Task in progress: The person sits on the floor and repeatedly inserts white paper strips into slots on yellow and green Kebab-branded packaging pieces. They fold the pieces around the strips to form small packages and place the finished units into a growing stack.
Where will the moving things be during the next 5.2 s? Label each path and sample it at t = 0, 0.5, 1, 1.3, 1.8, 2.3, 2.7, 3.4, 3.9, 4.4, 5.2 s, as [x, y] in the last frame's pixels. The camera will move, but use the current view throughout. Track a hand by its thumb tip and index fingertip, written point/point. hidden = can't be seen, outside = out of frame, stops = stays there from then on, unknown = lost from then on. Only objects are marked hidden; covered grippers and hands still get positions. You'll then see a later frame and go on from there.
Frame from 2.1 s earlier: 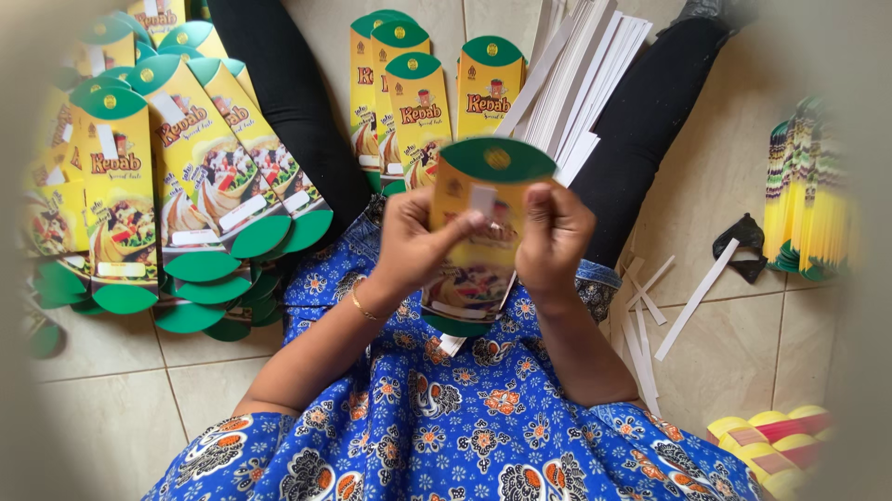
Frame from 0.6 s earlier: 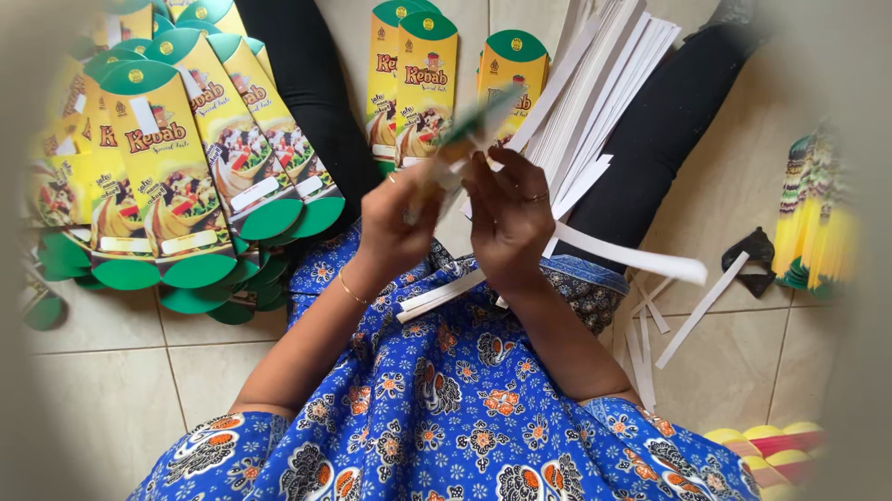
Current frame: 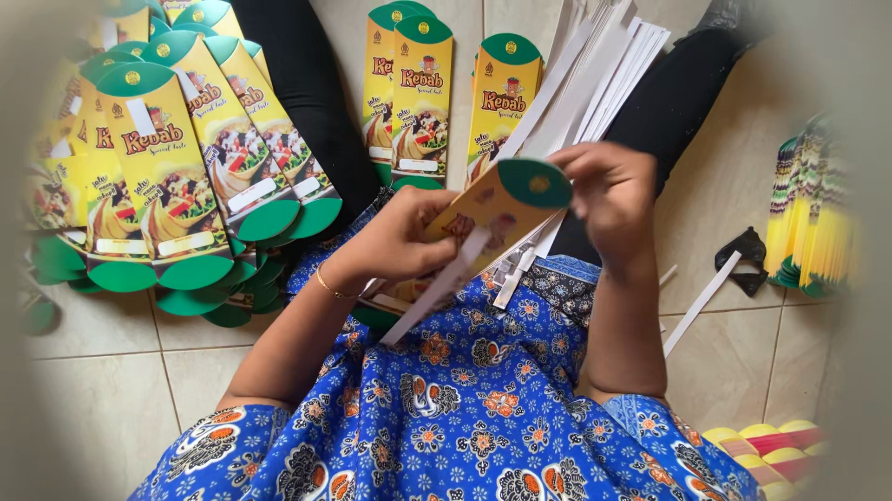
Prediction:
yellow and green Kebab sleeve: [460, 244] [477, 212] [489, 231] [491, 230] [486, 236] [385, 146] [161, 166] [139, 171] stops
yellow and green Kebab sleeve: [421, 104] [421, 104] [421, 104] [421, 104] [421, 104] [421, 104] [421, 104] [415, 110] [444, 145] [453, 220] [455, 187]
white paper strip: [443, 281] [516, 211] [525, 136] [521, 158] [501, 176] [355, 107] [150, 120] [128, 111] stops
white paper strip: hidden hidden hidden hidden hidden hidden hidden [493, 204] [473, 195] [466, 259] [517, 261]
left hand: [459, 247]/[486, 220] [473, 252]/[467, 155] [492, 221]/[494, 176] [501, 187]/[500, 174] [492, 182]/[491, 181] [356, 140]/[358, 131] [185, 121]/[56, 92] [405, 114]/[392, 95] [425, 185]/[430, 142] [432, 238]/[439, 164] [432, 241]/[445, 148]
right hand: [571, 163]/[560, 181] [536, 209]/[572, 182] [535, 179]/[514, 188] [538, 178]/[520, 190] [524, 186]/[510, 200] [435, 258]/[432, 248] [447, 286]/[432, 270] [485, 221]/[473, 211] [492, 201]/[470, 215] [538, 184]/[505, 194] [532, 202]/[566, 172]

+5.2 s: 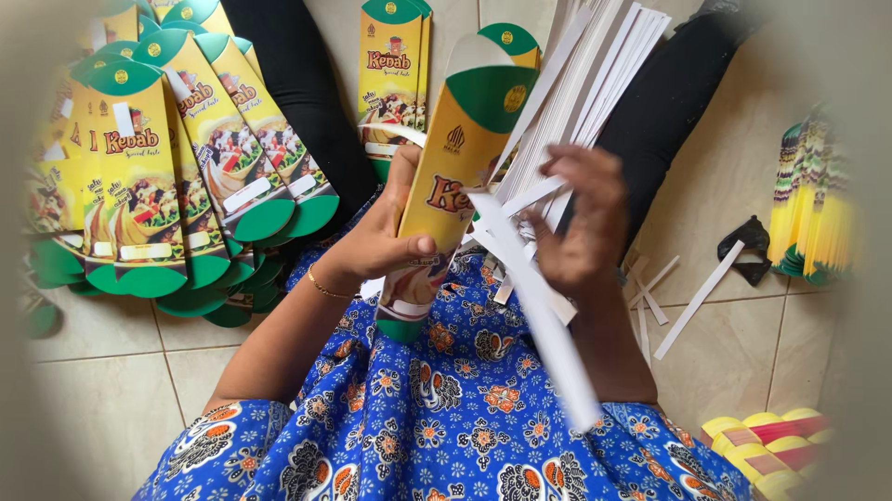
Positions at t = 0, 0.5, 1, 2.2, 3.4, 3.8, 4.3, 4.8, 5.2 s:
yellow and green Kebab sleeve: [449, 195] [491, 222] [474, 239] [157, 184] stops
yellow and green Kebab sleeve: [389, 84] [389, 84] [389, 84] [389, 84] [467, 236] [461, 248] [469, 213] [472, 237] [478, 235]
white paper strip: [516, 264] [513, 113] [473, 150] [115, 123] stops
white paper strip: hidden hidden hidden hidden [482, 268] [474, 269] [561, 187] [494, 149] [495, 167]
left hand: [430, 244]/[442, 149] [467, 231]/[480, 187] [470, 177]/[470, 167] [426, 98]/[343, 50] [434, 242]/[453, 175] [443, 270]/[472, 204] [453, 255]/[447, 143] [484, 173]/[481, 174] [489, 190]/[490, 190]
right hand: [530, 203]/[564, 172] [497, 189]/[491, 183] [519, 189]/[501, 210] [411, 277]/[400, 265] [546, 150]/[528, 169] [552, 169]/[547, 165] [532, 181]/[546, 169] [517, 180]/[501, 189] [528, 182]/[508, 186]

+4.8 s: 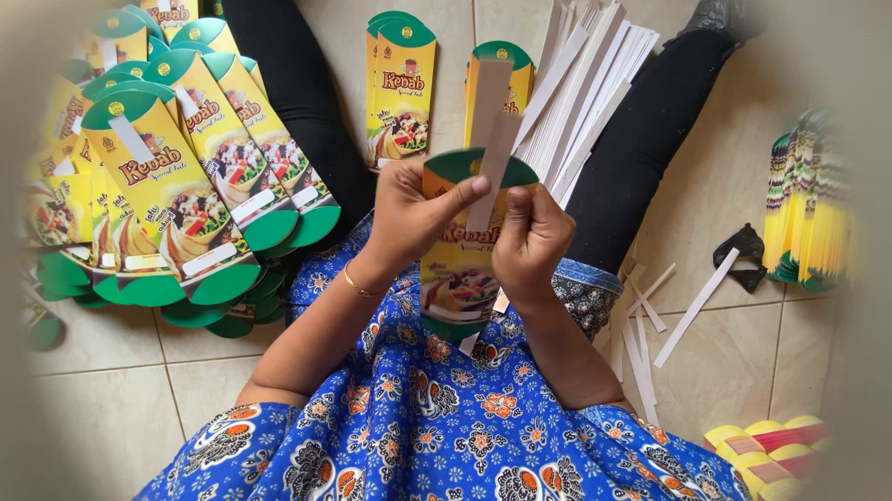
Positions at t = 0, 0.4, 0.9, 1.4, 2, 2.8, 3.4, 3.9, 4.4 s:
yellow and green Kebab sleeve: [471, 244] [477, 241] [424, 191] [157, 183] [140, 193] stops
yellow and green Kebab sleeve: [403, 100] [403, 100] [403, 100] [403, 100] [413, 111] [457, 203] [474, 227] [474, 206] [467, 247]
white paper strip: [492, 160] [493, 177] [416, 155] [129, 138] stops
white paper strip: hidden hidden hidden hidden [486, 204] [458, 248] [482, 261] [488, 231] [446, 292]
left hand: [483, 184]/[480, 184] [488, 200]/[489, 200] [418, 175]/[415, 169] [170, 144]/[82, 118] [416, 119]/[385, 83] [447, 235]/[465, 197] [443, 282]/[486, 210] [446, 257]/[470, 185] [435, 278]/[471, 222]
right hand: [515, 190]/[500, 199] [525, 192]/[506, 196] [461, 230]/[465, 236] [497, 302]/[475, 288] [493, 197]/[475, 218] [528, 193]/[495, 214] [563, 172]/[555, 175] [546, 179]/[590, 133] [546, 197]/[553, 180]

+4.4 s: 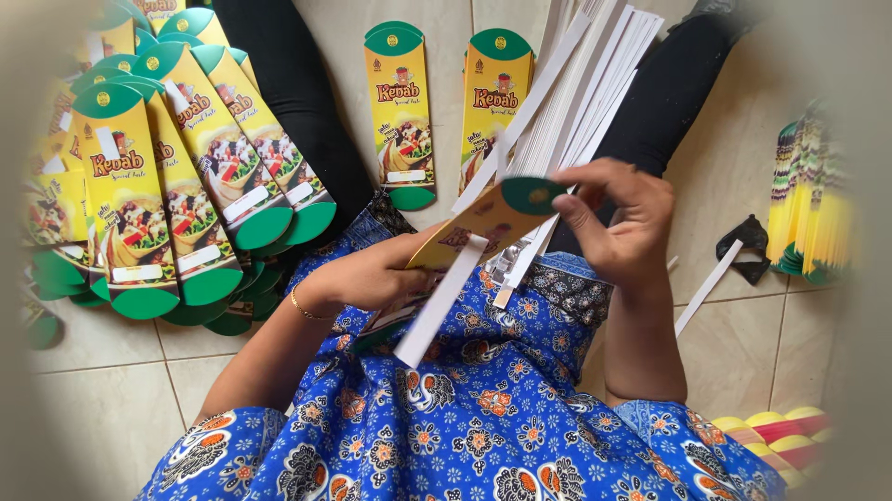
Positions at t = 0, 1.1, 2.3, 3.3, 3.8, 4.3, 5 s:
yellow and green Kebab sleeve: [467, 250] [449, 273] [446, 283] [472, 263] [465, 228] [491, 242] [489, 241]
white paper strip: [446, 292] [395, 311] [381, 325] [512, 303] [529, 245] [506, 139] [492, 205]
left hand: [434, 277]/[471, 220] [400, 289]/[432, 287] [393, 291]/[424, 292] [442, 316]/[473, 221] [458, 286]/[451, 169] [478, 231]/[487, 192] [496, 210]/[498, 203]
right hand: [548, 194]/[556, 176] [564, 256]/[557, 237] [560, 292]/[562, 270] [560, 274]/[542, 263] [522, 233]/[530, 220] [519, 194]/[511, 215] [550, 197]/[527, 217]

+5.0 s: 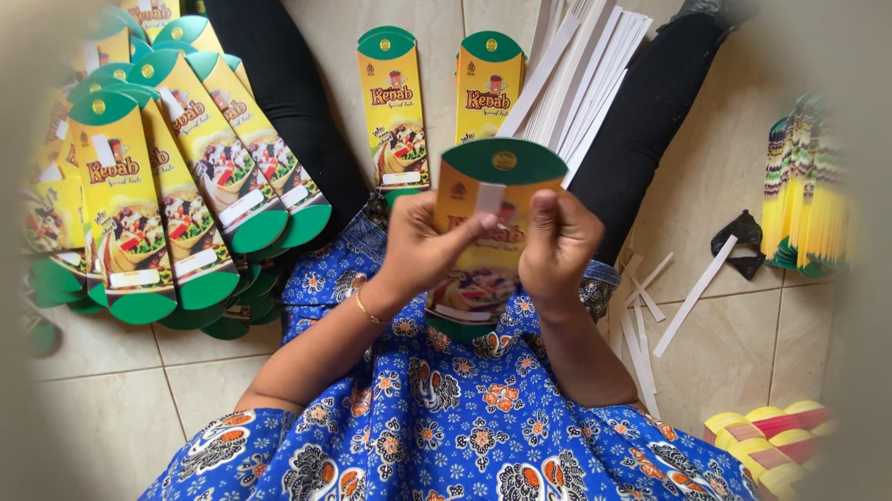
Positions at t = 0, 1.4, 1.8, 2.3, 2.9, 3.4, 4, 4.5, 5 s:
yellow and green Kebab sleeve: [485, 237] [158, 165] stops
yellow and green Kebab sleeve: [396, 116] [395, 123] [369, 165] [372, 197] [401, 159] stops
yellow and green Kebab sleeve: hidden [428, 120] [443, 144] [481, 149] [460, 175] [473, 263] [465, 203] [486, 237] [492, 231]
white paper strip: [488, 202] [128, 115] stops
white paper strip: hidden [522, 134] [492, 173] [541, 162] [505, 254] [473, 301] [563, 250] [492, 129] [508, 172]
left hand: [492, 208]/[495, 202] [420, 147]/[373, 95] [333, 173]/[372, 159] [372, 193]/[396, 163] [441, 203]/[440, 169] [453, 263]/[484, 220] [454, 237]/[448, 157] [481, 199]/[483, 195] [488, 212]/[495, 194]
right hand: [546, 196]/[524, 216] [488, 172]/[501, 163] [469, 175]/[458, 162] [524, 175]/[512, 166] [492, 198]/[500, 193] [543, 137]/[536, 174] [531, 209]/[569, 179] [501, 184]/[491, 182] [545, 187]/[530, 213]

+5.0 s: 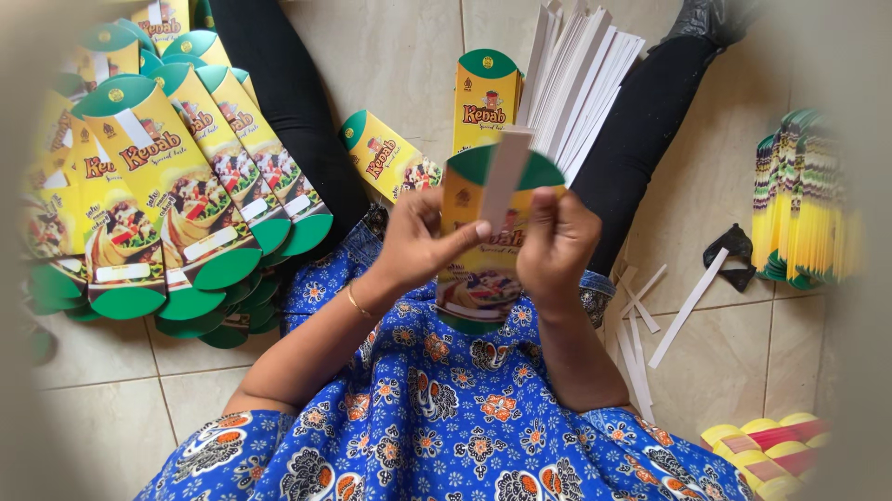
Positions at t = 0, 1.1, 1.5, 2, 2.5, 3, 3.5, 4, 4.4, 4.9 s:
yellow and green Kebab sleeve: [401, 167] [401, 167] [410, 146] [433, 204] [464, 242] [461, 216] [468, 244] [488, 231] [367, 195] [188, 230]
yellow and green Kebab sleeve: [488, 237] [190, 222] stops
white paper strip: [503, 181] [181, 161] [181, 161] [181, 161] [181, 161] [181, 161] [181, 161] [181, 161] [181, 161] hidden
white paper strip: hidden hidden [500, 229] [462, 245] [474, 272] [563, 266] [502, 133] [493, 191] [336, 150] [165, 169]
left hand: [484, 220]/[490, 202] [380, 187]/[370, 191] [397, 153]/[396, 142] [442, 228]/[453, 211] [450, 260]/[454, 209] [440, 263]/[428, 161] [477, 185]/[479, 182] [491, 208]/[493, 200] [346, 173]/[341, 161] [453, 172]/[377, 108]
right hand: [539, 196]/[525, 221] [525, 269]/[507, 260] [506, 231]/[504, 240] [510, 188]/[490, 214] [529, 193]/[528, 194] [518, 225]/[538, 207] [511, 189]/[505, 211] [540, 188]/[531, 220] [425, 287]/[419, 289] [533, 203]/[530, 193]

